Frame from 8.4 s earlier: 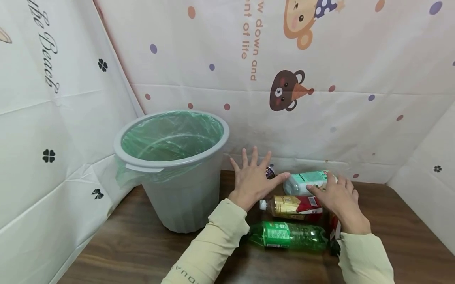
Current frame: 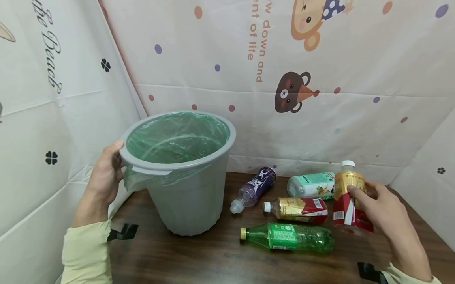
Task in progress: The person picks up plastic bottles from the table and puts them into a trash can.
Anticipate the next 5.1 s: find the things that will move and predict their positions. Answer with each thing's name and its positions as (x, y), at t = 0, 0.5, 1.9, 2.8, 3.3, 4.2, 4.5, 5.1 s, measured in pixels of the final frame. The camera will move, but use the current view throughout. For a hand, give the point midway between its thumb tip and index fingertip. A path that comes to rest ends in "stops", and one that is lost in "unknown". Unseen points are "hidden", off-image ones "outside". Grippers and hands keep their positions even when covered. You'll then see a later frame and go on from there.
red and gold labeled bottle: (351, 198) (347, 191) (316, 166) (298, 167) (289, 167) (278, 158) (272, 154) (263, 143)
right hand: (368, 184) (366, 179) (330, 153) (311, 155) (302, 158) (289, 146) (282, 141) (274, 129)

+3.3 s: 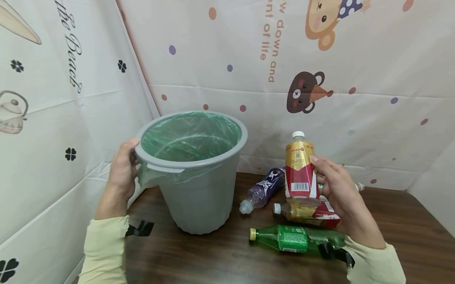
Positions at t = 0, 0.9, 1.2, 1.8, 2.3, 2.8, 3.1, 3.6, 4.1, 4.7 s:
red and gold labeled bottle: (301, 168) (290, 159) (284, 154) (275, 144) (264, 132) (251, 126) (242, 123) (231, 123) (224, 123) (218, 124)
right hand: (314, 159) (301, 147) (294, 142) (286, 130) (274, 116) (261, 107) (253, 105) (241, 105) (234, 105) (227, 108)

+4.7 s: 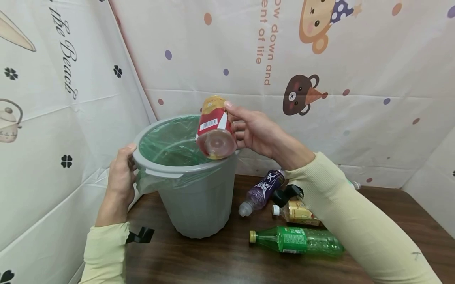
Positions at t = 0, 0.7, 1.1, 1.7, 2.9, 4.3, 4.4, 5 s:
right hand: (224, 111) (225, 114) (230, 116) (241, 117) (270, 142) (287, 171) (288, 173) (297, 189)

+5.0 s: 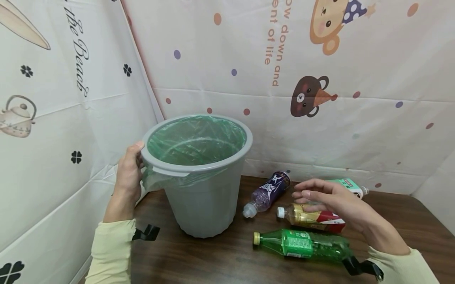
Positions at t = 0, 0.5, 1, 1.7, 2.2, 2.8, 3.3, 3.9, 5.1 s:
green soda bottle: (304, 245) (304, 245) (304, 245) (304, 245) (304, 245) (305, 245) (306, 245) (305, 243) (300, 231)
right hand: (304, 191) (303, 203) (303, 214) (308, 233) (313, 241) (318, 246) (318, 247) (317, 245) (313, 232)

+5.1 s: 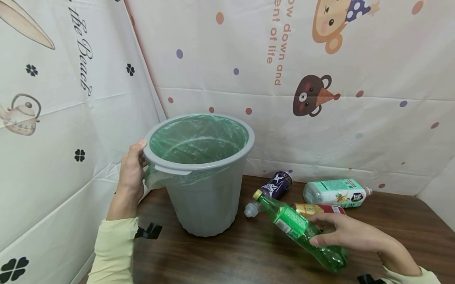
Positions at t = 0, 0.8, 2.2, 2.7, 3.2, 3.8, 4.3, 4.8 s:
green soda bottle: (301, 230) (297, 220) hidden hidden (292, 174) (274, 163) (258, 149) (241, 141)
right hand: (315, 232) (310, 221) unknown

